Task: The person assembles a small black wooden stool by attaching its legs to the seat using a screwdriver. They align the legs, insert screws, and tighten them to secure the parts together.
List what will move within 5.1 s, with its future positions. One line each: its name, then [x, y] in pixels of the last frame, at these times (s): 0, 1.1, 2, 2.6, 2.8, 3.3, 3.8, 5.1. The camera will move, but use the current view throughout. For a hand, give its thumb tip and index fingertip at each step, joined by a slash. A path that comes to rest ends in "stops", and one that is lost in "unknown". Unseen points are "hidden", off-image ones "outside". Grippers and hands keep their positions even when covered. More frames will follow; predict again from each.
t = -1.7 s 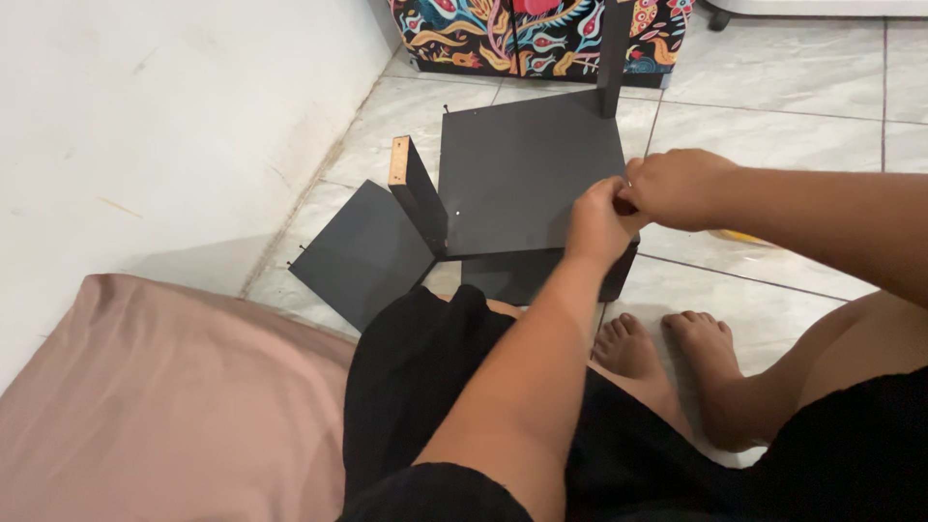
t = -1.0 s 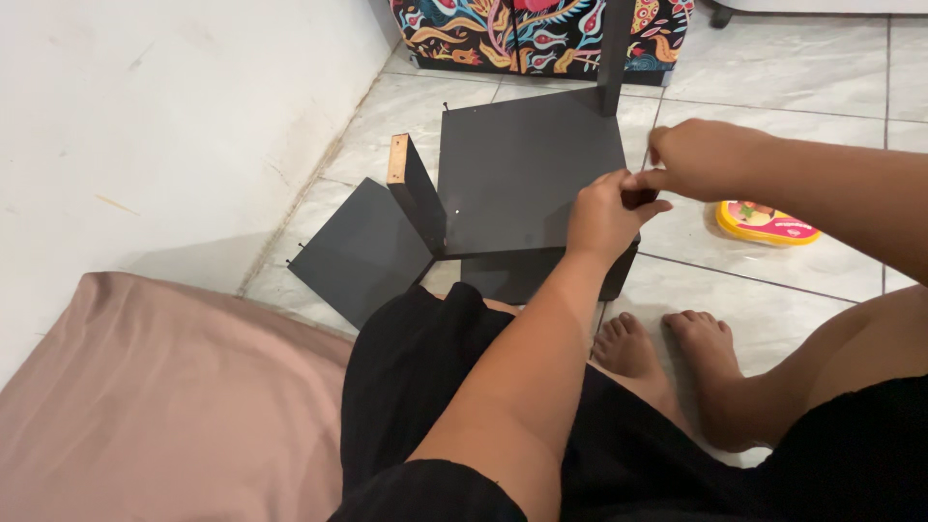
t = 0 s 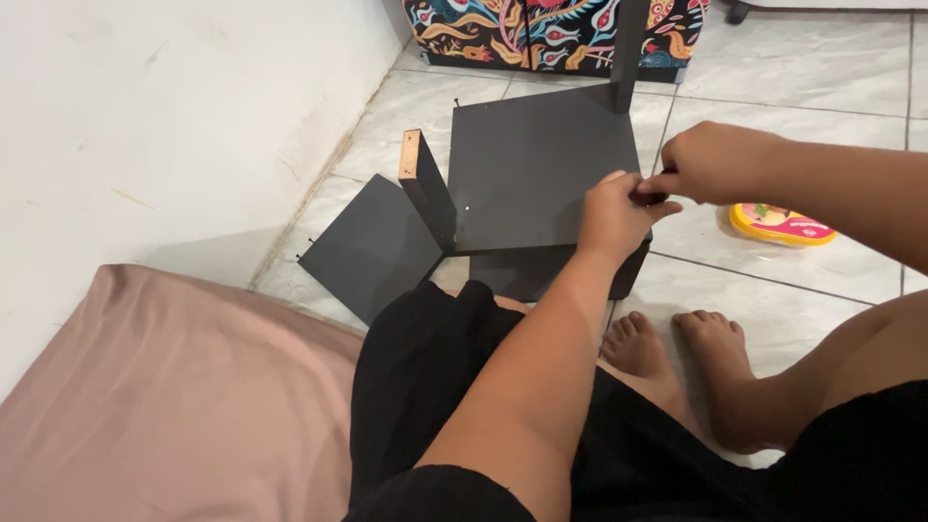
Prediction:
left hand: [676, 211]/[646, 201] [666, 206]/[659, 194] [671, 216]/[656, 202] [671, 202]/[660, 193] [677, 209]/[652, 202] [670, 205]/[656, 195] [666, 232]/[654, 203] [653, 232]/[647, 226]
right hand: [649, 187]/[686, 188] [664, 187]/[654, 184] [670, 204]/[659, 195] [666, 191]/[657, 191] [660, 178]/[688, 186] [668, 191]/[658, 169] [673, 192]/[668, 184] [675, 181]/[674, 176]

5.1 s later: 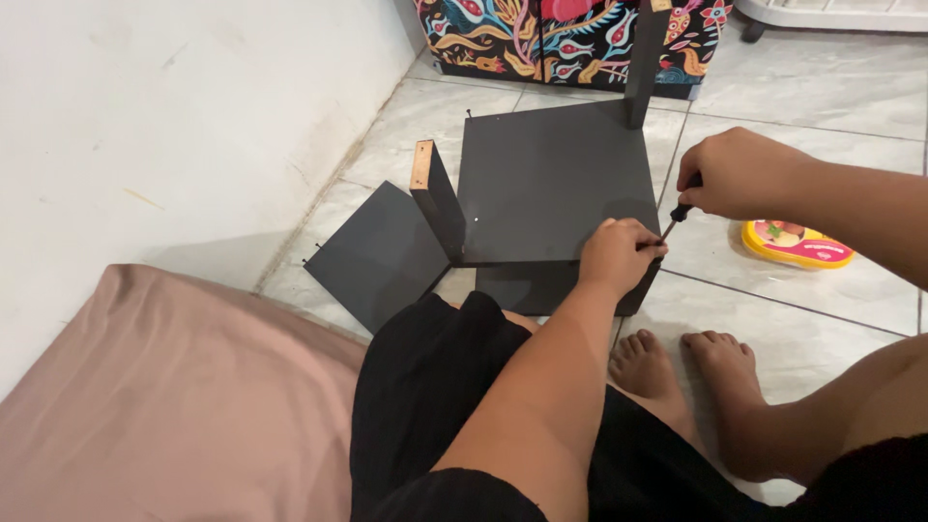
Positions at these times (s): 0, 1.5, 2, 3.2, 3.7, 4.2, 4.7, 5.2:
black-handled screwdriver: [679, 215] [676, 204] [681, 203] [680, 204] [675, 208] [681, 199] [683, 189] [722, 233]
left hand: [665, 250]/[660, 244] [691, 228]/[668, 210] [692, 227]/[674, 207] [708, 230]/[672, 217] [704, 229]/[670, 220] [697, 226]/[667, 215] [645, 177]/[583, 170] [517, 234]/[524, 259]
right hand: [690, 200]/[689, 194] [687, 206]/[671, 203] [687, 207]/[679, 203] [691, 214]/[681, 207] [673, 194]/[684, 193] [701, 197]/[675, 198] [692, 174]/[679, 161] [651, 205]/[666, 233]

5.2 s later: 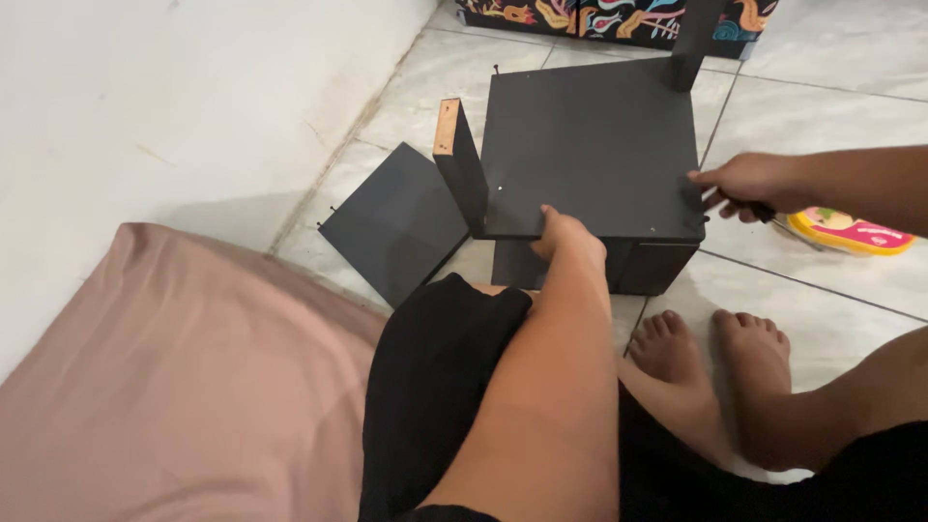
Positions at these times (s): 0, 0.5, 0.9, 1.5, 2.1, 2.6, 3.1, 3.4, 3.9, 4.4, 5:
black-handled screwdriver: [768, 216] [749, 220] [748, 217] [819, 126] [915, 236] outside outside outside outside outside hidden
black panel with two long legs: [592, 151] [583, 153] [587, 139] [452, 48] [571, 46] [833, 126] [821, 179] [788, 206] [781, 218] [808, 209] [808, 209]
yellow plastic container: [848, 231] [848, 231] [848, 231] [848, 231] [852, 228] outside hidden hidden hidden hidden hidden
left hand: [541, 205]/[546, 233] [545, 189]/[551, 200] [557, 186]/[556, 180] [424, 106]/[428, 93] [528, 110]/[526, 99] [765, 155]/[767, 154] [775, 205]/[772, 209] [746, 239]/[741, 242] [751, 270]/[739, 291] [824, 228]/[784, 257] [674, 276]/[678, 178]
right hand: [691, 181]/[705, 213] [676, 186]/[690, 210] [678, 175]/[683, 200] [753, 61]/[746, 80] [873, 261]/[851, 204] [859, 306]/[871, 266] outside/[917, 231] [917, 217]/[887, 230] [915, 239]/[923, 228] outside [753, 204]/[757, 135]

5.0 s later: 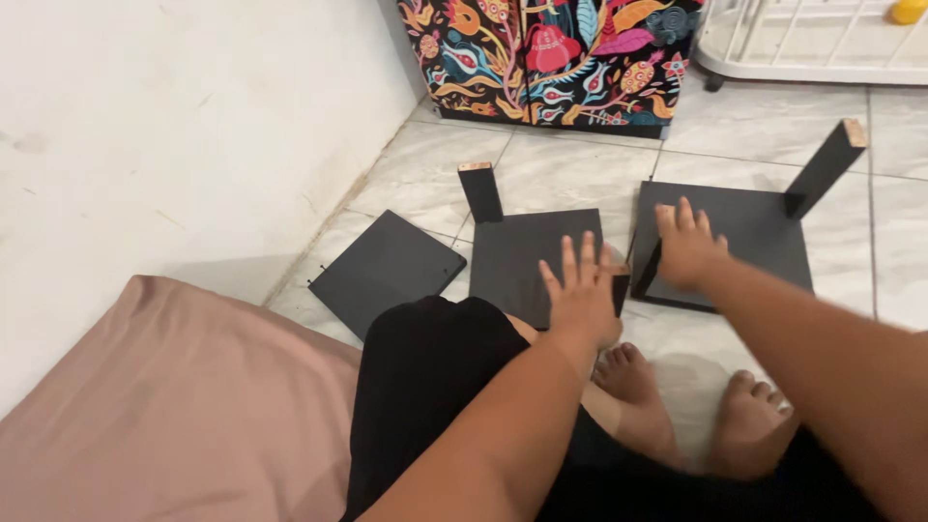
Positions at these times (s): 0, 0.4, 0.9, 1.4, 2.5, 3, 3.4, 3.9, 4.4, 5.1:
black-handled screwdriver: hidden hidden hidden hidden hidden hidden hidden hidden [819, 261] [697, 88]
black panel with two long legs: [729, 244] [729, 244] [729, 244] [729, 244] [729, 244] [729, 244] [716, 258] [725, 255] [711, 252] [577, 164]
left hand: [608, 324]/[601, 243] [604, 331]/[607, 257] [598, 359]/[590, 278] [549, 318]/[475, 272] [492, 277]/[423, 277] [522, 288]/[493, 268] [575, 287]/[557, 308] [608, 306]/[583, 298] [621, 228]/[594, 238] [475, 145]/[490, 156]
right hand: [669, 261]/[664, 207] [667, 294]/[649, 244] [642, 310]/[618, 262] [575, 297]/[579, 246] [629, 289]/[622, 238] [650, 267]/[671, 278] [639, 253]/[664, 269] [665, 244]/[693, 254] [742, 190]/[772, 206] [572, 30]/[605, 71]

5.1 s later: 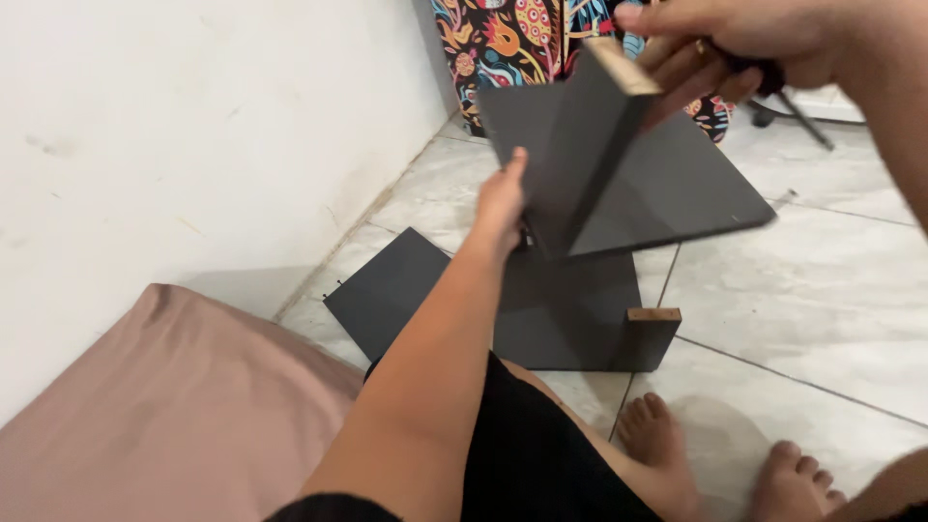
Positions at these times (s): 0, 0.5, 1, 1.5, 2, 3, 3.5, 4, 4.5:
black-handled screwdriver: [780, 94] [788, 250] [727, 274] [687, 199] [709, 248] [700, 243] [712, 278] stops
black panel with two long legs: [626, 174] [594, 200] [568, 228] [542, 182] [338, 120] [347, 147] [548, 241] [559, 234] [572, 231]
left hand: [518, 151]/[531, 163] [474, 189]/[497, 201] [466, 215]/[491, 227] [433, 203]/[449, 199] [307, 195]/[318, 185] [305, 222]/[324, 215] [448, 217]/[468, 224] [455, 225]/[467, 246] [473, 217]/[487, 224]
right hand: [642, 31]/[672, 75] [725, 178]/[719, 199] [673, 222]/[675, 238] [641, 120]/[647, 140] [685, 200]/[680, 206] [670, 175]/[655, 179] [652, 222]/[645, 240] [658, 218]/[648, 215] [668, 241]/[658, 214]

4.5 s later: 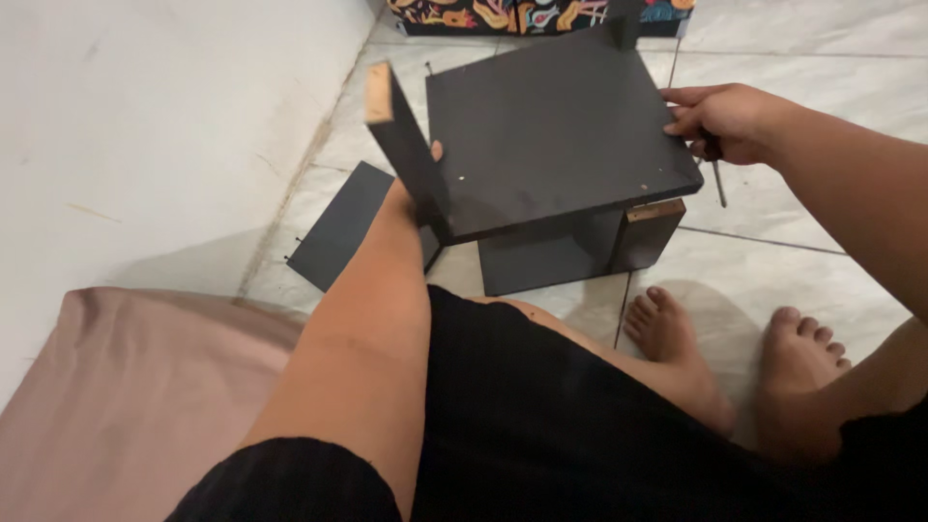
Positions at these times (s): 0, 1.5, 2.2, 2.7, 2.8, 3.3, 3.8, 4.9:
black-handled screwdriver: [715, 161] [701, 186] [702, 187] [736, 189] [755, 171] [814, 74] [759, 175] [694, 197]
black panel with two long legs: [558, 133] [558, 153] [564, 154] [561, 154] [557, 153] [557, 153] [553, 158] [560, 148]
left hand: [441, 135]/[457, 142] [460, 170]/[456, 172] [456, 175]/[447, 166] [427, 165]/[437, 177] [389, 159]/[396, 162] [373, 200]/[398, 214] [551, 228]/[527, 254] [552, 225]/[518, 242]
right hand: [671, 127]/[655, 98] [666, 151]/[652, 118] [665, 151]/[655, 118] [681, 145]/[685, 161] [708, 129]/[714, 141] [747, 16]/[758, 34] [738, 157]/[725, 159] [661, 181]/[674, 198]

